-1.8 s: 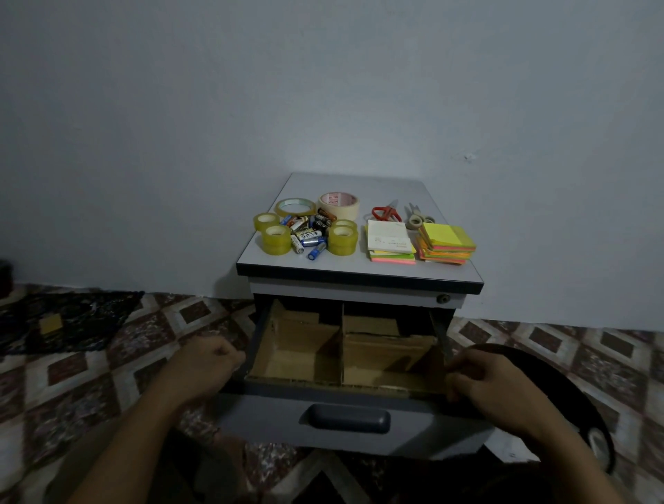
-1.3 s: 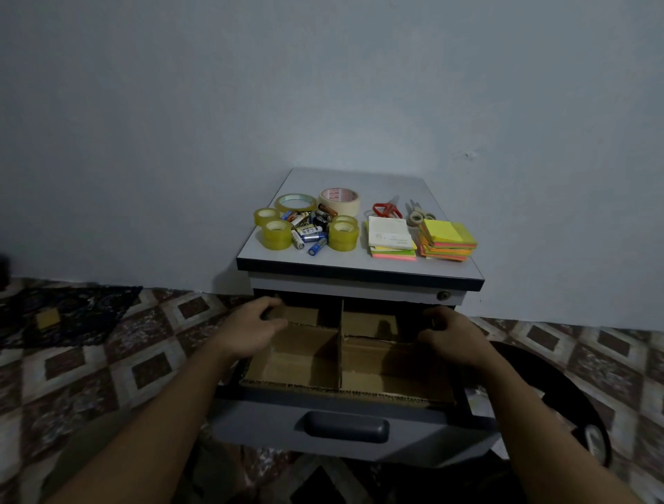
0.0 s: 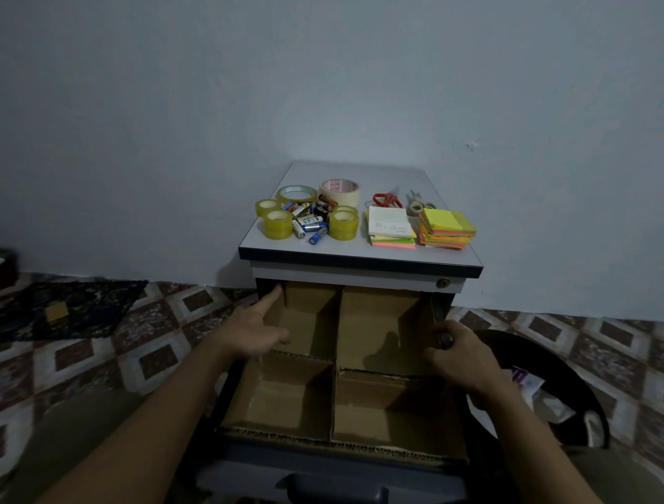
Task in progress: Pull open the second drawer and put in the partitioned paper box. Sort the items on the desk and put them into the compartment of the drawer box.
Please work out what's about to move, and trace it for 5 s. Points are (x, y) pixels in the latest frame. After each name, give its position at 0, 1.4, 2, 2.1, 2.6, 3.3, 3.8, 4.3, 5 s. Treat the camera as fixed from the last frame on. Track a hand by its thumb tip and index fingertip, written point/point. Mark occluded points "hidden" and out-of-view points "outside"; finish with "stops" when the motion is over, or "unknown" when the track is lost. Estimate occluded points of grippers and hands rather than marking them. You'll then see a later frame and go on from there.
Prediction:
gray drawer: (337, 400) (338, 377) stops
small yellow tape roll: (278, 218) (278, 218) (279, 219) (279, 219) (280, 204) (350, 281) (399, 328) (400, 333) (401, 336)
small yellow tape roll: (343, 219) (343, 219) (342, 218) (341, 218) (346, 210) (411, 240) (439, 246) (440, 245) (405, 291)
left hand: (291, 336)/(280, 281) (283, 270)/(269, 231) (289, 222)/(273, 194) (289, 222)/(273, 195) (292, 207)/(278, 180) (365, 287)/(356, 264) (403, 335)/(400, 311) (402, 339)/(404, 317) (339, 301)/(338, 287)
right hand: (423, 351)/(430, 323) (397, 297)/(400, 269) (339, 221)/(345, 198) (335, 222)/(341, 198) (341, 213)/(347, 188) (403, 243)/(408, 221) (430, 244)/(435, 228) (433, 245)/(437, 225) (396, 291)/(401, 267)

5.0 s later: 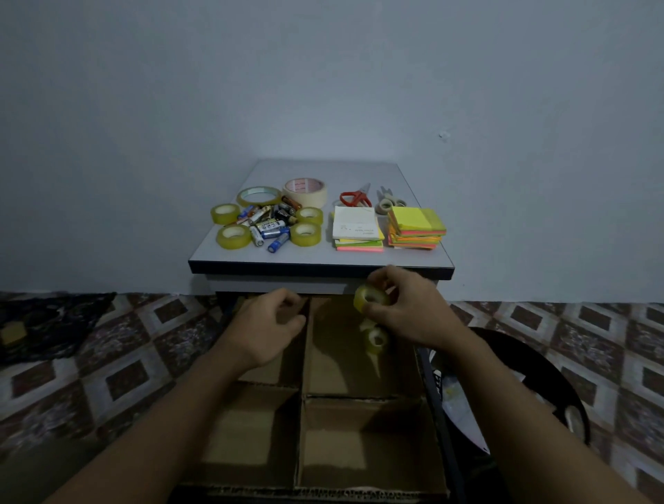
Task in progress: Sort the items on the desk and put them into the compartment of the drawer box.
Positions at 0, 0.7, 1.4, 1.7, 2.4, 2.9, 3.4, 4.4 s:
small yellow tape roll: (371, 299) (336, 335) (333, 340) stops
black and silver batteries: hidden hidden hidden hidden hidden (284, 206) (281, 199) (285, 189)
left hand: (303, 313)/(302, 297) (264, 336)/(266, 314) (262, 335)/(265, 316) (239, 284)/(240, 274) (267, 217)/(261, 196) (260, 216)/(263, 209) (260, 211)/(260, 210) (250, 200)/(251, 196)
right hand: (361, 301)/(367, 273) (331, 340)/(331, 321) (329, 340)/(328, 321) (327, 304)/(322, 298) (279, 217)/(281, 199) (283, 215)/(282, 204) (280, 200)/(286, 197) (287, 192)/(292, 184)

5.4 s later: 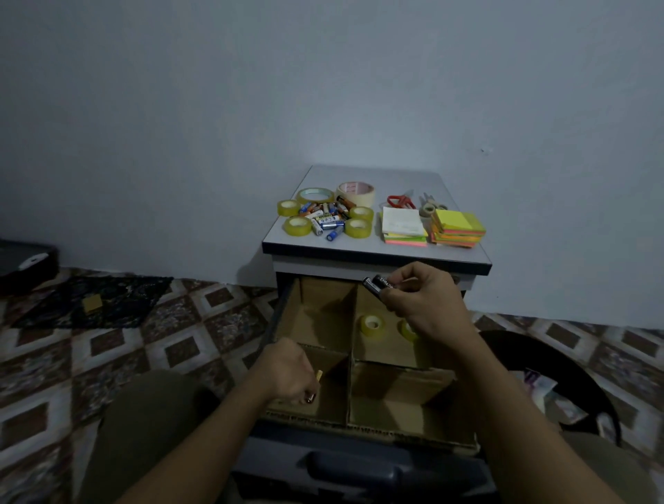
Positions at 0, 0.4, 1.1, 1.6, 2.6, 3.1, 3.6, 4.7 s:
black and gold batteries: (313, 387) (323, 391) (341, 398) stops
black and silver batteries: (377, 285) (377, 305) (356, 316) (292, 369) (282, 384) (280, 380) (280, 378) hidden
left hand: (317, 388)/(312, 384) (333, 395)/(327, 390) (289, 325)/(295, 333) (267, 317)/(273, 324) (274, 321)/(276, 326) (275, 322)/(276, 327) (274, 323)/(275, 328) (305, 209)/(305, 206)
right hand: (383, 290)/(388, 284) (382, 310)/(387, 305) (362, 322)/(369, 315) (299, 364)/(290, 365) (293, 386)/(286, 374) (278, 391)/(290, 377) (275, 389)/(289, 378) (356, 199)/(352, 199)

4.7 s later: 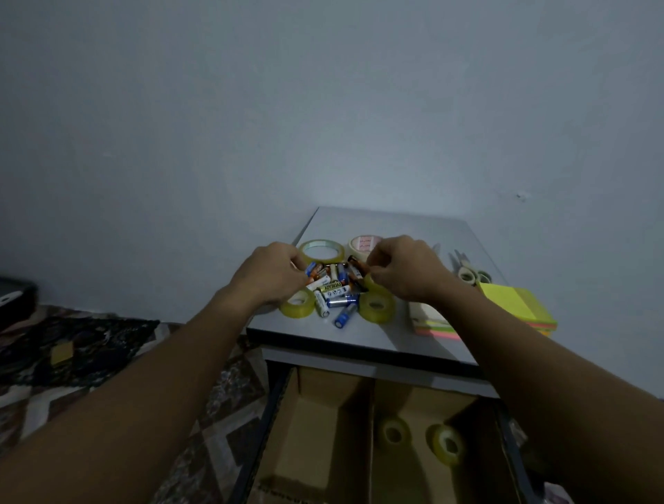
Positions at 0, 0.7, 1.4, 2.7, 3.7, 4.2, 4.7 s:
copper-topped batteries: hidden (312, 268) (309, 248) outside hidden hidden outside
slim black battery: hidden (349, 269) (355, 261) (396, 460) outside outside outside
left hand: (307, 277)/(307, 274) (309, 285)/(311, 274) (311, 260)/(315, 247) outside (241, 456)/(260, 460) (242, 456)/(257, 463) (282, 342)/(285, 329)
right hand: (375, 267)/(369, 266) (352, 279)/(347, 271) (355, 255)/(359, 252) (385, 410)/(382, 404) outside outside (332, 379)/(324, 369)

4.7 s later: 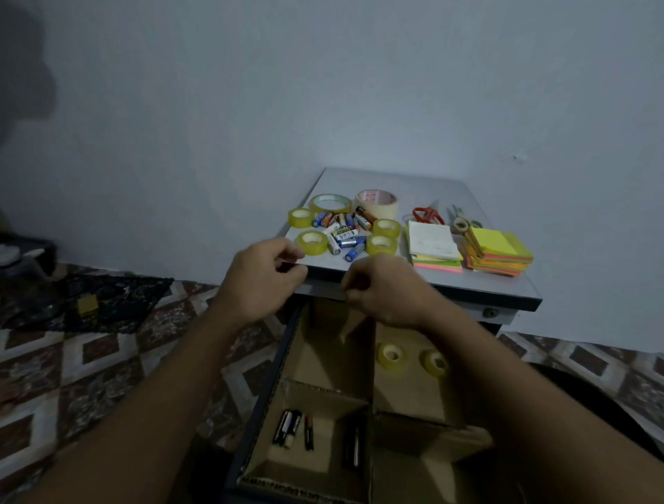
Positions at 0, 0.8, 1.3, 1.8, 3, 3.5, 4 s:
white batteries: (333, 244) (329, 236) (331, 234) (329, 231) (331, 225) (328, 222) (322, 209)
blue batteries: (355, 250) (350, 249) (350, 246) (349, 241) (354, 236) (355, 231) (363, 215)
left hand: (304, 265)/(306, 255) (339, 246)/(338, 221) (338, 242)/(335, 232) (337, 243)/(331, 228) (328, 233)/(325, 228) (320, 230)/(325, 221) (324, 216)/(319, 208)
right hand: (345, 292)/(338, 286) (347, 251)/(346, 247) (352, 248)/(355, 245) (349, 241)/(358, 238) (349, 237)/(359, 232) (353, 233)/(359, 227) (364, 223)/(369, 217)

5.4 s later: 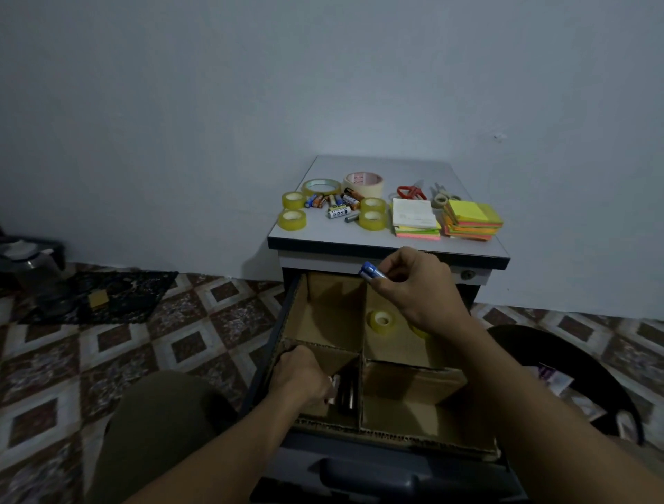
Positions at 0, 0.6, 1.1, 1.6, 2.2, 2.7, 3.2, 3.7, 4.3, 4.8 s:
blue batteries: (372, 272) (363, 295) (323, 339) (308, 373) (292, 411) (302, 403) (302, 403) hidden hidden hidden
left hand: (338, 388)/(321, 382) (329, 356)/(323, 368) (290, 310)/(296, 292) (287, 316)/(294, 295) (291, 317)/(294, 294) (295, 317)/(296, 295) (286, 213)/(291, 210) (318, 194)/(321, 193) (321, 203)/(325, 196) (325, 201)/(333, 201)
right hand: (373, 278)/(379, 269) (366, 301)/(370, 295) (325, 341)/(323, 342) (303, 381)/(300, 373) (304, 397)/(298, 371) (306, 390)/(303, 370) (355, 226)/(354, 228) (336, 210)/(332, 204) (341, 210)/(338, 207) (339, 211)/(342, 209)

